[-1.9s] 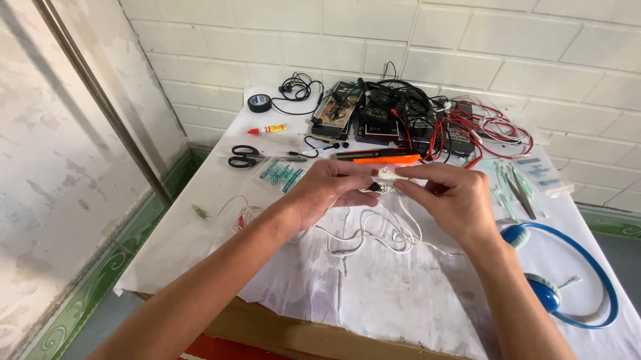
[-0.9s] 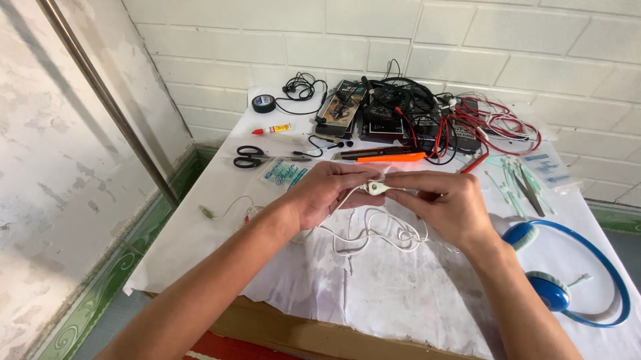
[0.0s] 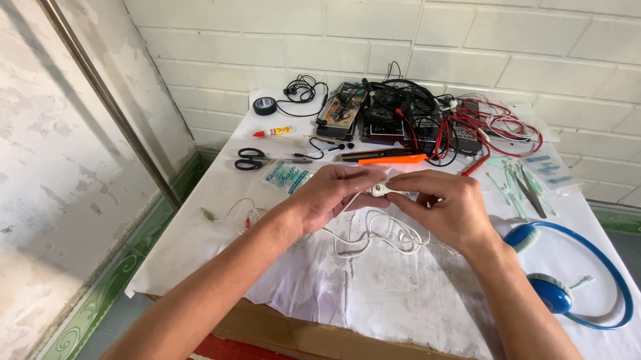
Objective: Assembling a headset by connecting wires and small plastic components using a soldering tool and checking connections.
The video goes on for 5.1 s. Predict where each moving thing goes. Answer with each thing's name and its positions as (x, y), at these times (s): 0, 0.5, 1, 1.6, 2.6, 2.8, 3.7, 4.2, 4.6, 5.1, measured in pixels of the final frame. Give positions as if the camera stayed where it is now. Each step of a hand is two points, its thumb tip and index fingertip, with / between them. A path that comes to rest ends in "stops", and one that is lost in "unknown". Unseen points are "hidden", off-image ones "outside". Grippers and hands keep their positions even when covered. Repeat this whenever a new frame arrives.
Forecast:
white headset cable with inline control: (379, 189) (391, 187) (386, 186) (375, 195) (373, 180) (371, 179) (379, 179) (380, 181) (377, 182) (383, 183)
light blue pen-shaped tool: hidden hidden hidden (458, 191) (428, 151) (396, 188) (393, 196) (395, 193) (395, 194) (410, 195)
left hand: (375, 181)/(385, 170) (386, 197)/(391, 145) (380, 192)/(392, 175) (366, 188)/(353, 205) (359, 173)/(361, 184) (360, 171)/(369, 177) (370, 186)/(370, 172) (372, 188)/(370, 175) stops
right hand: (398, 195)/(393, 184) (398, 200)/(398, 181) (397, 194)/(397, 179) (487, 169)/(485, 129) (438, 181)/(437, 168) (406, 212)/(410, 200) (405, 211)/(409, 214) (400, 212)/(404, 216) (402, 214)/(406, 204) (409, 215)/(416, 211)

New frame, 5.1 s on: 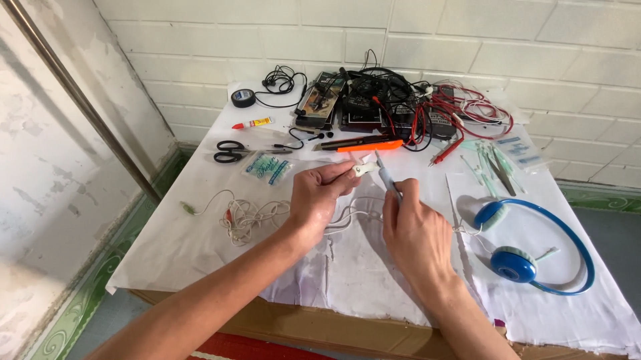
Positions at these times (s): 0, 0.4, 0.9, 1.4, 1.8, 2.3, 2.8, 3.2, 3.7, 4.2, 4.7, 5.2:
white headset cable with inline control: (363, 169) (359, 171) (360, 172) (360, 175) (366, 175) (359, 187) (355, 191) (351, 194) stops
light blue pen-shaped tool: (387, 178) (370, 180) (371, 181) (374, 179) (363, 187) (386, 188) (369, 197) (354, 195) (359, 199) stops
left hand: (356, 174)/(353, 163) (355, 175)/(352, 162) (352, 179)/(344, 145) (353, 176)/(350, 141) (352, 182)/(347, 145) (344, 197)/(357, 178) (348, 201)/(348, 186) (347, 202)/(345, 196) (348, 200)/(342, 206) (346, 200)/(345, 204) (346, 199)/(346, 202) (346, 200)/(347, 198)
right hand: (388, 198)/(394, 194) (381, 201)/(384, 193) (380, 205)/(386, 193) (386, 201)/(386, 182) (380, 211)/(380, 183) (400, 205)/(397, 189) (383, 219)/(383, 204) (369, 222)/(370, 208) (369, 224)/(368, 207) (369, 223)/(367, 208) (372, 221)/(370, 204) (368, 220)/(367, 200)

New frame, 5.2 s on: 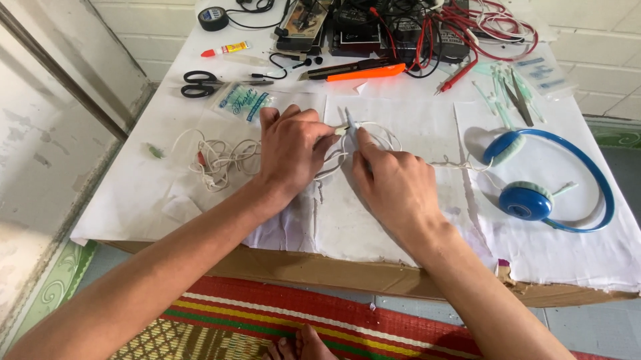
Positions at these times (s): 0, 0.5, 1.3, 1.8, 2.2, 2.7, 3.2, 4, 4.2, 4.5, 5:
white headset cable with inline control: (343, 130) (344, 130) (341, 130) (344, 129) (345, 128) (344, 129) (342, 130) (336, 115) (330, 113) (328, 119) (333, 119)
light blue pen-shaped tool: (353, 130) (356, 128) (349, 129) (356, 128) (360, 126) (359, 127) (349, 133) (348, 114) (343, 114) (340, 121) (345, 118)
left hand: (333, 136)/(335, 133) (335, 137)/(335, 132) (336, 133)/(335, 133) (339, 135)/(333, 134) (337, 135)/(332, 134) (337, 138)/(333, 135) (339, 139)/(335, 138) (321, 117)/(315, 128) (319, 120)/(315, 119) (315, 121)/(315, 124) (318, 129)/(313, 139)
right hand: (358, 156)/(358, 133) (359, 158)/(357, 134) (360, 159)/(357, 140) (364, 158)/(360, 136) (359, 160)/(358, 148) (368, 158)/(367, 140) (362, 167)/(360, 149) (360, 141)/(364, 114) (354, 147)/(358, 114) (350, 151)/(355, 118) (348, 148)/(357, 120)

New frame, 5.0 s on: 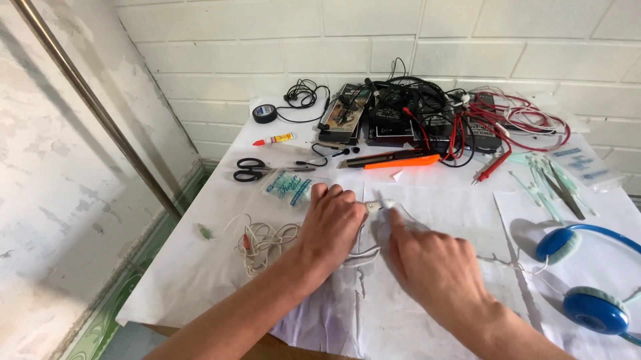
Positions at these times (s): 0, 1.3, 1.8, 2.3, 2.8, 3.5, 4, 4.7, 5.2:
white headset cable with inline control: (374, 207) (379, 202) (377, 199) (385, 193) (383, 192) (376, 195) (376, 195) (376, 195) (354, 229)
light blue pen-shaped tool: (387, 209) (391, 218) (401, 206) (399, 203) (398, 203) hidden hidden (430, 205) (399, 247)
left hand: (358, 215)/(354, 226) (355, 207)/(352, 215) (361, 209)/(357, 210) (365, 200)/(360, 206) (367, 199)/(366, 210) (354, 260)/(362, 232) unknown
right hand: (390, 238)/(399, 210) (400, 239)/(399, 228) (407, 234)/(409, 220) (402, 232)/(402, 214) (406, 232)/(404, 216) (622, 244)/(637, 195) unknown

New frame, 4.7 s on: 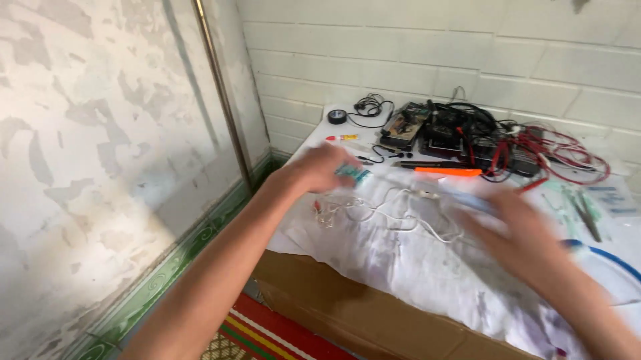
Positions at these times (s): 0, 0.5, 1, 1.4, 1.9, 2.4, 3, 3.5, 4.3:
white headset cable with inline control: (423, 194) (400, 218) (446, 222) (456, 198) (449, 198) (453, 199) stops
light blue pen-shaped tool: (471, 202) (436, 239) (482, 217) (463, 258) (427, 240) (414, 233) (416, 241) (431, 232) (443, 287)
left hand: (351, 186)/(355, 166) (361, 218)/(370, 211) (401, 236)/(405, 224) (398, 229)/(399, 230) (395, 223)/(391, 229) (397, 224)/(394, 231) (384, 236)/(389, 230) (382, 246)/(392, 224) (390, 320)/(389, 267)
right hand: (473, 230)/(476, 206) (452, 237)/(449, 226) (491, 227)/(496, 218) (457, 264)/(463, 252) (427, 256)/(430, 229) (422, 254)/(424, 234) (422, 249)/(431, 248) (442, 248)/(440, 232) (466, 301)/(466, 280)

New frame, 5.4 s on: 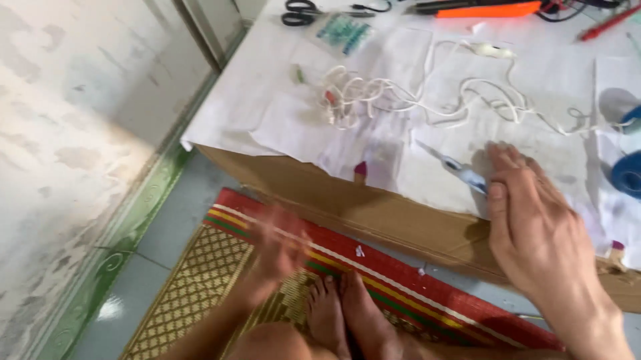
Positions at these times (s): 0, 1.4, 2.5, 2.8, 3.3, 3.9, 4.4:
white headset cable with inline control: (490, 50) (490, 50) (490, 50) (498, 38) (429, 49) outside outside
light blue pen-shaped tool: (463, 174) (463, 174) (438, 115) (497, 106) (460, 37) outside outside
left hand: (308, 249)/(308, 242) (362, 266)/(382, 252) (403, 104)/(415, 53) (399, 103)/(399, 84) outside/(418, 4) (419, 45)/(417, 37) (329, 35)/(330, 28)
right hand: (495, 187)/(501, 166) (503, 193)/(500, 162) (453, 138)/(460, 111) (501, 140)/(516, 98) (442, 100)/(473, 43) outside outside

